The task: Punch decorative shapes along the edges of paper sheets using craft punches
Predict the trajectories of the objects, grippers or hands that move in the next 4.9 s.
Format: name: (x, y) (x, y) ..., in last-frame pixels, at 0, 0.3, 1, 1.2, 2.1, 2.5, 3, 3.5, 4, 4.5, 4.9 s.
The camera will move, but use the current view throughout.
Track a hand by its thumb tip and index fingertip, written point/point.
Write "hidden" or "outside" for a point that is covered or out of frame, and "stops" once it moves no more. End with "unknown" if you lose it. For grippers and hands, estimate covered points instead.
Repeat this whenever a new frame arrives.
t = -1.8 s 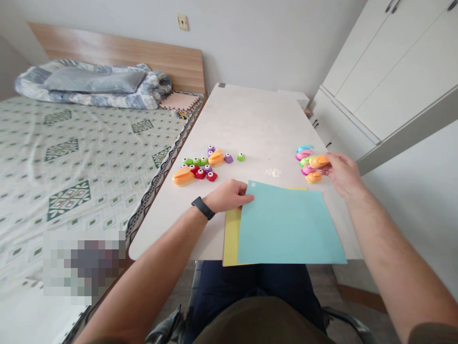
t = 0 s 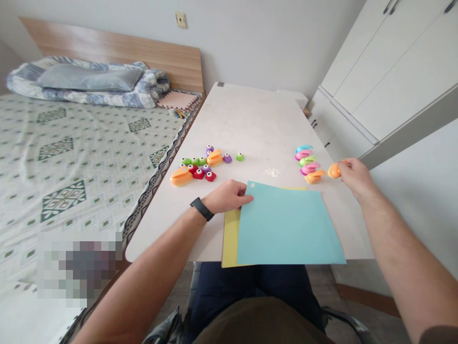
orange lever craft punch: (215, 158) (215, 158) (215, 158) (215, 158) (213, 158) (261, 160) (263, 173) (263, 174) (261, 180) stops

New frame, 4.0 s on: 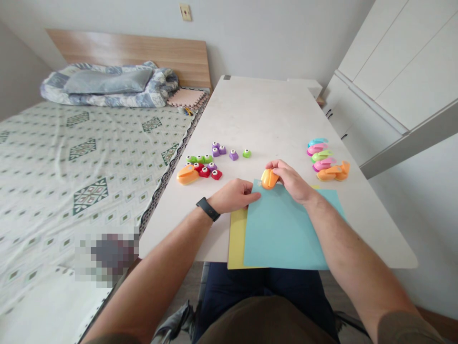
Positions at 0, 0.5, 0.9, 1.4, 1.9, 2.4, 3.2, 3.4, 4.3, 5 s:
orange lever craft punch: (269, 179) (267, 181) (268, 183) (268, 183) (268, 183) (268, 182) (269, 183) (269, 183) (269, 184) (278, 168)
right hand: (273, 169)/(267, 169) (267, 176)/(263, 170) (269, 179)/(264, 176) (269, 177)/(263, 173) (268, 182)/(263, 176) (268, 179)/(264, 175) (269, 179)/(264, 176) (269, 179)/(265, 176) (268, 178)/(265, 177) (282, 160)/(277, 160)

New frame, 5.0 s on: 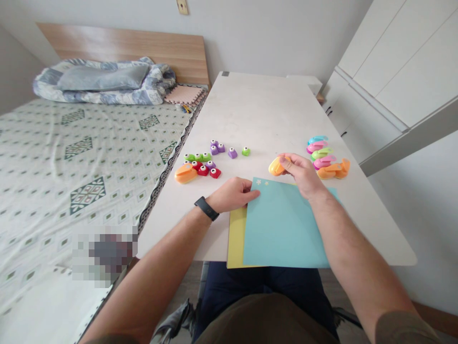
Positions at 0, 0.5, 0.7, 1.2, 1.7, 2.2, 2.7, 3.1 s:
orange lever craft punch: (278, 166) (289, 156) (289, 155) (288, 157) (297, 158) (297, 156) (340, 158) (343, 181)
right hand: (282, 158)/(277, 158) (294, 149)/(292, 148) (292, 150)/(293, 146) (300, 145)/(290, 155) (303, 146)/(285, 158) (312, 140)/(301, 153) (354, 150)/(349, 156) (351, 175)/(349, 180)

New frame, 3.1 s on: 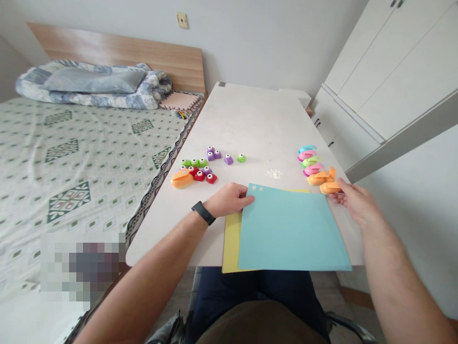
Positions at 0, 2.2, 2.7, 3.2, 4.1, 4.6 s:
orange lever craft punch: (182, 179) (178, 179) (175, 181) (206, 161) (275, 173) (274, 173)
right hand: (337, 181)/(336, 186) (181, 180)/(186, 175) (175, 180)/(179, 177) (216, 163)/(216, 162) (285, 165)/(282, 167) (284, 167)/(277, 165)

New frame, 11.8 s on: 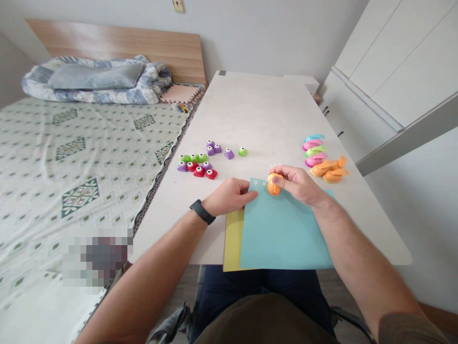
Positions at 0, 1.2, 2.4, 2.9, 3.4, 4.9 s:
orange lever craft punch: (274, 183) (279, 178) (293, 161) (295, 161) (299, 155) (296, 150)
right hand: (273, 180)/(270, 177) (280, 172)/(275, 169) (300, 152)/(296, 152) (298, 153)/(298, 152) (296, 149)/(303, 144) (286, 171)/(285, 171)

